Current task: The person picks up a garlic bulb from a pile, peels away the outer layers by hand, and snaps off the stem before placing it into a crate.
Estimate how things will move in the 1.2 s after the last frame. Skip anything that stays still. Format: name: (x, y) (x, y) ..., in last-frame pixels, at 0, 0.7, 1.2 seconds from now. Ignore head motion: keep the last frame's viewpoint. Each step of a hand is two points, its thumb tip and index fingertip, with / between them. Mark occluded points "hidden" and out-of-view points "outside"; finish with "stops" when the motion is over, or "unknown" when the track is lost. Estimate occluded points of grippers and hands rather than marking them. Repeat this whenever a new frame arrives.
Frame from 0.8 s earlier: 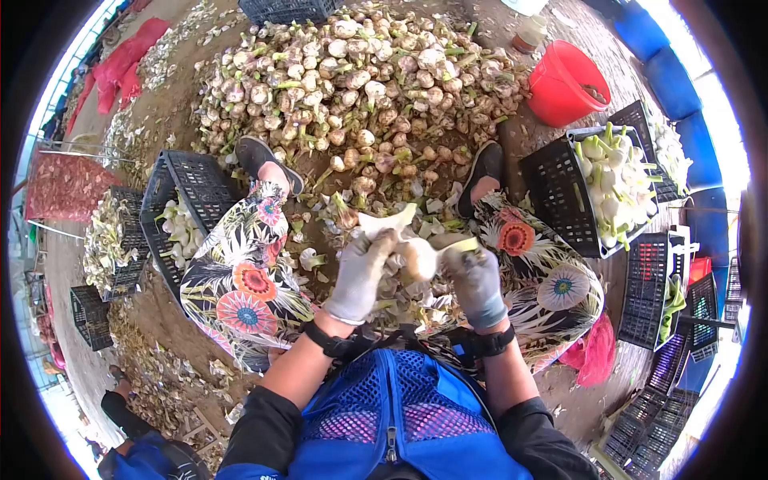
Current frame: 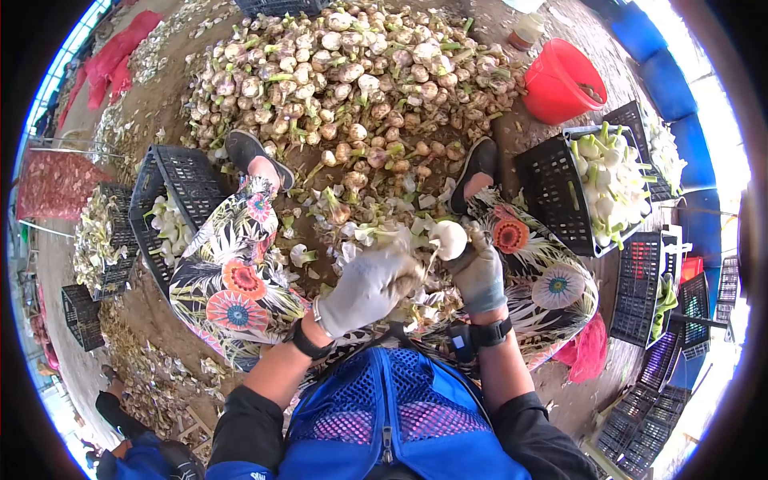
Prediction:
white garlic bulb with stem: (448, 240) (445, 248) (442, 257)
left hand: (414, 275)/(413, 264) (408, 261)/(418, 264) (430, 259)/(433, 250)
right hand: (476, 223)/(457, 224) (478, 226)/(459, 228) (470, 230)/(463, 243)

